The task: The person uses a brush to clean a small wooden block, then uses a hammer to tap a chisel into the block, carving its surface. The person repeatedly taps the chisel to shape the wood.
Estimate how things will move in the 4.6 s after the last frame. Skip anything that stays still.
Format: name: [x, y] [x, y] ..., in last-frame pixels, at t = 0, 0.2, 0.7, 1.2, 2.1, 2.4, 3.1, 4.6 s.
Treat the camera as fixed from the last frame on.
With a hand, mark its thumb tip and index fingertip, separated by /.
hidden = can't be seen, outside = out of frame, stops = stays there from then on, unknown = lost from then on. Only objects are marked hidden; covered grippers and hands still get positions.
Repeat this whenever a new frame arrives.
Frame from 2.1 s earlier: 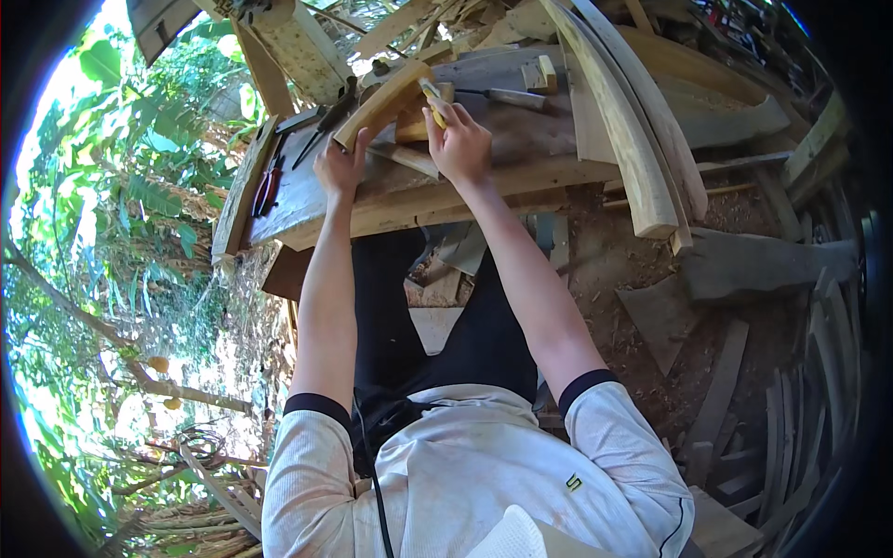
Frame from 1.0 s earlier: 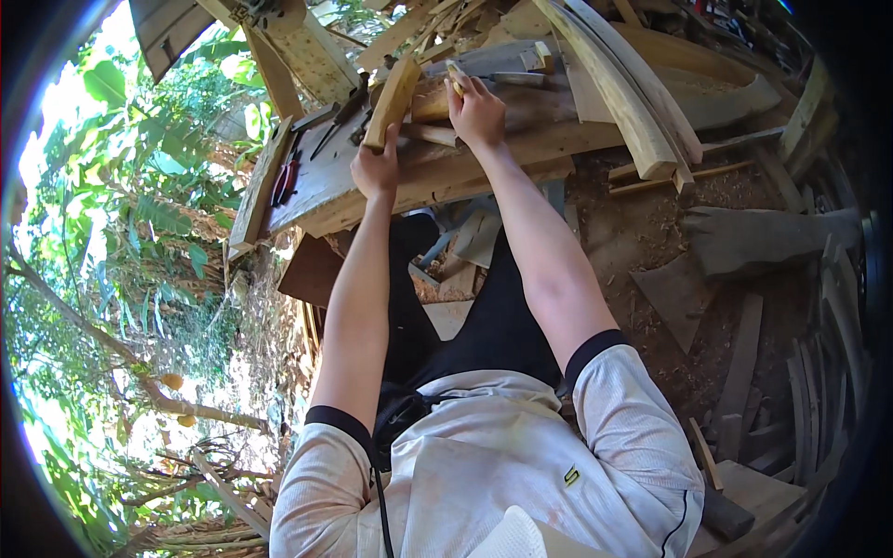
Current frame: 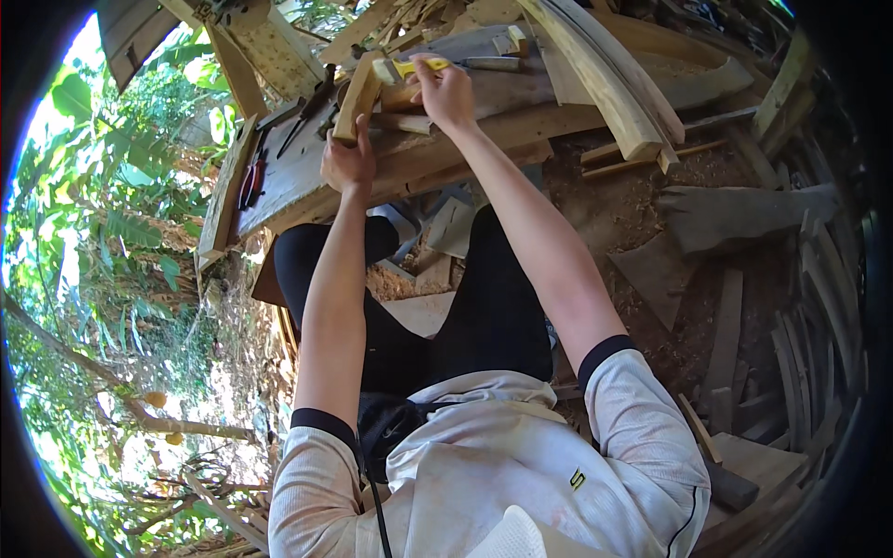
long narrow wooden block: [359, 98] [362, 93] [371, 100] [377, 112] [375, 124] stops
yellow-handled paintbrush: [410, 67] [408, 64] [407, 76] [448, 73] [462, 78] [465, 80] [462, 82] [357, 99]
left hand: [364, 116]/[342, 131] [367, 113]/[342, 126] [374, 120]/[352, 130] [355, 128]/[352, 137] [335, 139]/[364, 149] [336, 147]/[356, 170] [365, 296]/[379, 325] [355, 168]/[334, 141]
right hand: [414, 58]/[412, 61] [412, 55]/[407, 62] [425, 57]/[416, 63] [474, 63]/[466, 66] [488, 67]/[482, 72] [492, 69]/[485, 73] [489, 69]/[481, 74] [367, 85]/[370, 85]

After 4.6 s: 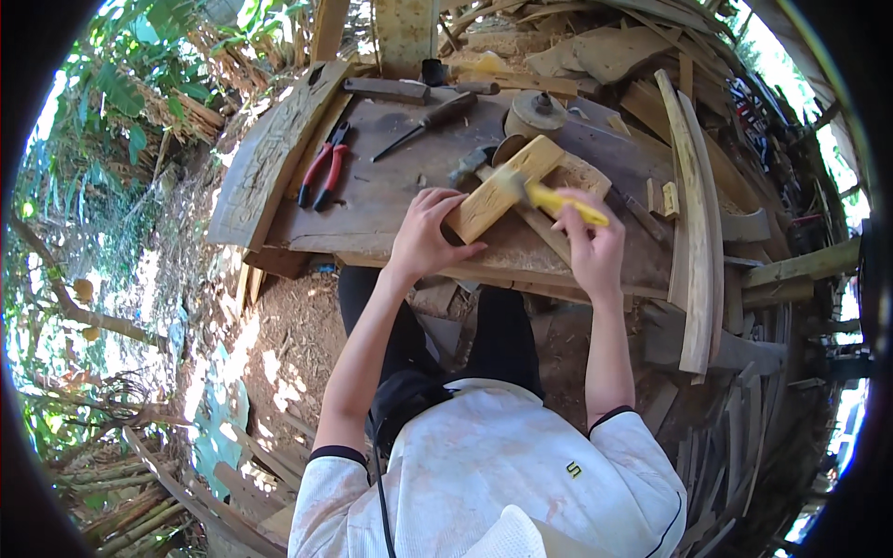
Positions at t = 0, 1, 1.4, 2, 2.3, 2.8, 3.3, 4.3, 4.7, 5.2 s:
long narrow wooden block: [505, 188] [495, 180] [496, 181] [448, 159] [406, 174] [410, 181] [401, 176] stops
yellow-handled paintbrush: [544, 198] [632, 207] [631, 206] [631, 210] [630, 213] [629, 223] [628, 226] [618, 228] stops
round brown sanding disc: [511, 149] [511, 149] [511, 149] [511, 149] [511, 149] [511, 149] [514, 156] [490, 226] [492, 237] [622, 240]
claw hammer with wooden handle: [533, 216] [533, 216] [533, 216] [533, 216] [533, 216] [533, 216] [533, 216] [519, 215] [500, 214] [500, 214]
left hand: [478, 243]/[467, 196] [462, 222]/[450, 181] [463, 222]/[450, 182] [412, 199]/[396, 180] [387, 216]/[367, 197] [396, 224]/[373, 201] [500, 155]/[485, 150] [456, 222]/[459, 213] [459, 233]/[463, 225] [548, 244]/[528, 193]
right hand: [570, 201]/[563, 191] [653, 216]/[645, 207] [657, 218]/[651, 207] [642, 228]/[646, 219] [635, 229]/[643, 223] [632, 233]/[640, 231] [637, 238]/[643, 231] [529, 267]/[536, 251] [504, 264]/[513, 238] [608, 239]/[619, 217]

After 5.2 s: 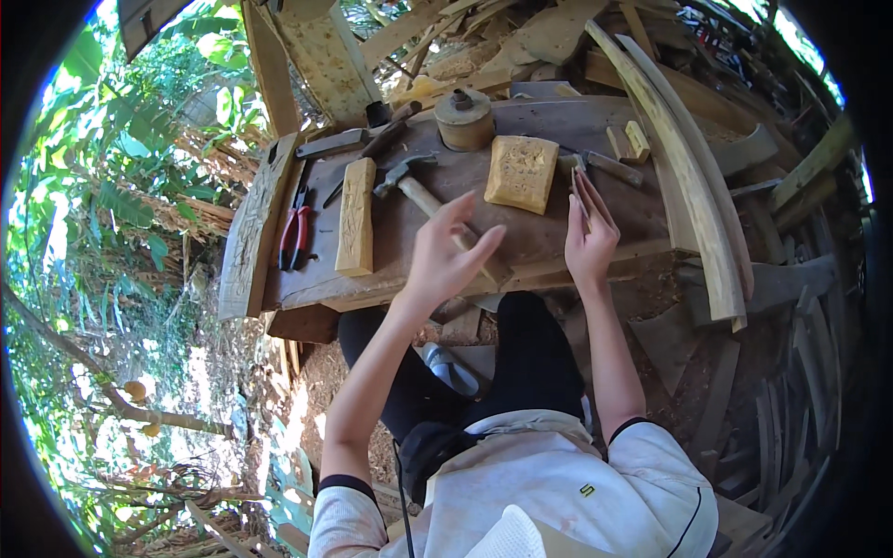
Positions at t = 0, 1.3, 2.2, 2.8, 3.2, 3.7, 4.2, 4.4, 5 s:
wide square wooden block: [522, 173] [481, 167] [462, 155] [471, 158] [481, 167] [470, 163] [471, 177] [465, 182] [471, 185]
round brown sanding disc: [586, 199] [507, 149] hidden hidden [482, 118] [469, 135] [456, 153] [451, 160] hidden
left hand: [503, 233]/[472, 191] [489, 200]/[468, 160] [476, 196]/[462, 186] [482, 197]/[467, 185] [489, 196]/[474, 189] [476, 197]/[462, 195] [473, 196]/[460, 197] [470, 194]/[459, 197] [471, 195]/[465, 193]
right hand: [572, 205]/[572, 177] [490, 173]/[481, 145] [450, 172]/[434, 158] [454, 177]/[441, 165] [472, 142]/[464, 133] [464, 170]/[447, 150] [460, 171]/[444, 149] [461, 174]/[443, 158] [465, 166]/[454, 149]

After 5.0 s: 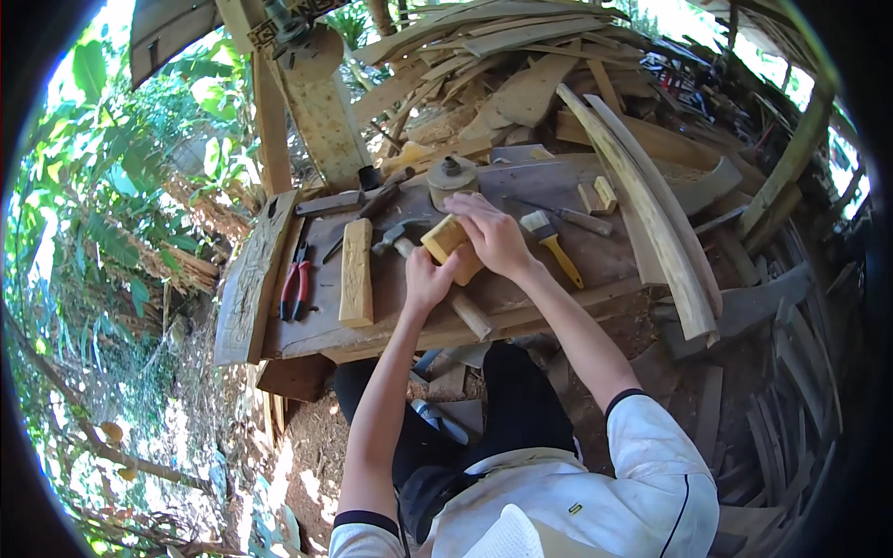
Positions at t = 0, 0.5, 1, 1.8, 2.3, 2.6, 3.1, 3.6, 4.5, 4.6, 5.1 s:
round brown sanding disc: hidden hidden hidden hidden hidden [470, 218] [480, 236] [469, 239] [483, 236] [467, 252] [487, 258]
left hand: [456, 253]/[450, 252] [458, 255]/[449, 254] [450, 258]/[443, 255] [468, 267]/[458, 257] [463, 262]/[455, 255] [460, 254]/[445, 242] [481, 274]/[443, 233] [480, 276]/[439, 239] stops
right hand: [452, 226]/[442, 212] [455, 228]/[445, 212] [445, 232]/[436, 217] [469, 224]/[461, 213] [466, 236]/[454, 214] [470, 235]/[460, 219] [489, 238]/[481, 229] [478, 242]/[468, 229] [482, 249]/[474, 242] [483, 255]/[474, 244] [497, 266]/[490, 252]

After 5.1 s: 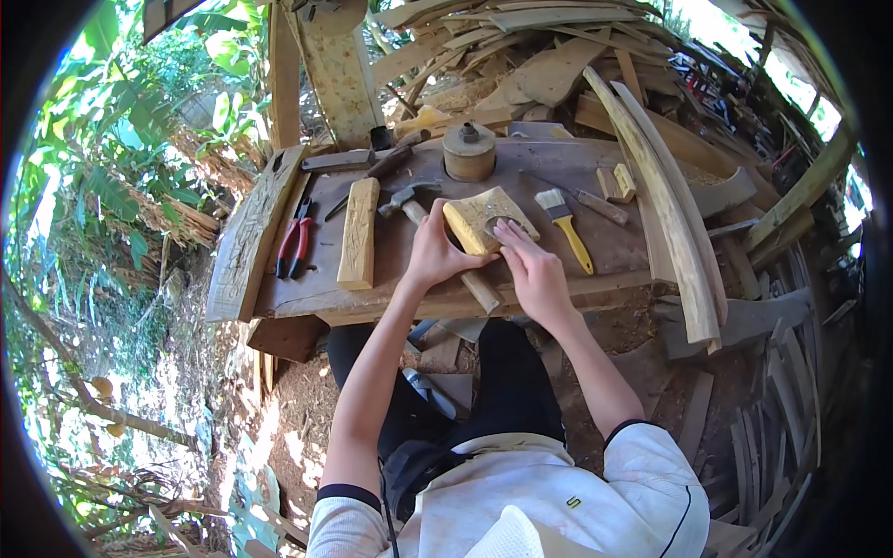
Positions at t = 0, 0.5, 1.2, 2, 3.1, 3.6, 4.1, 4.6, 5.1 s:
wide square wooden block: [488, 222] [489, 222] [494, 218] [490, 218] [491, 190] [480, 195] stops
round brown sanding disc: [505, 230] [510, 229] [545, 224] [531, 177] [461, 211] [448, 213] [436, 216] hidden hidden
left hand: [496, 254]/[462, 208] [498, 255]/[461, 207] [501, 254]/[464, 208] [478, 228]/[462, 211] [479, 232]/[473, 216] [484, 229]/[469, 214] [477, 230]/[463, 219] [477, 230]/[465, 217] [485, 228]/[469, 217]
right hand: [515, 240]/[509, 224] [517, 238]/[513, 221] [543, 231]/[541, 223] [540, 181]/[529, 183] [472, 231]/[463, 215] [470, 210]/[455, 190] [457, 216]/[444, 199] [464, 210]/[452, 193] [476, 210]/[465, 188]

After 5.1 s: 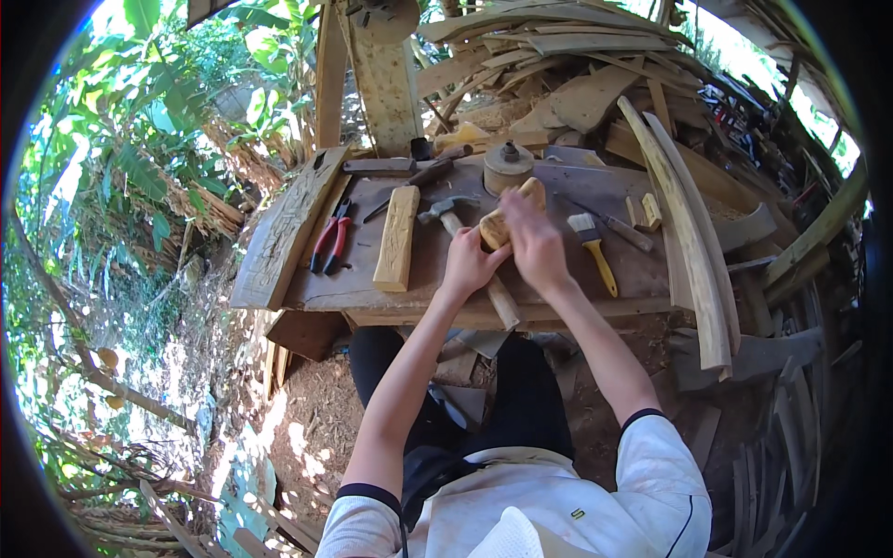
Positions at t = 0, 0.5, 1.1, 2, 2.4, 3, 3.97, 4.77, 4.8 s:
wide square wooden block: [511, 215] [518, 215] [511, 210] [517, 205] [534, 189] [522, 197] [514, 192] [529, 204] [525, 199]
round brown sanding disc: hidden hidden [487, 231] [560, 223] [569, 223] [571, 225] hidden hidden hidden
left hand: [518, 245]/[503, 233] [515, 248]/[503, 235] [510, 250]/[498, 237] [516, 226]/[504, 214] [549, 200]/[524, 176] [533, 211]/[513, 189] [524, 216]/[511, 197] [540, 220]/[526, 205] [539, 220]/[525, 206]
right hand: [512, 226]/[504, 205] [515, 224]/[505, 205] [499, 235]/[488, 217] [562, 216]/[557, 213] [569, 217]/[563, 217] [575, 217]/[568, 219] [513, 206]/[503, 188] [531, 194]/[522, 182] [534, 190]/[526, 179]

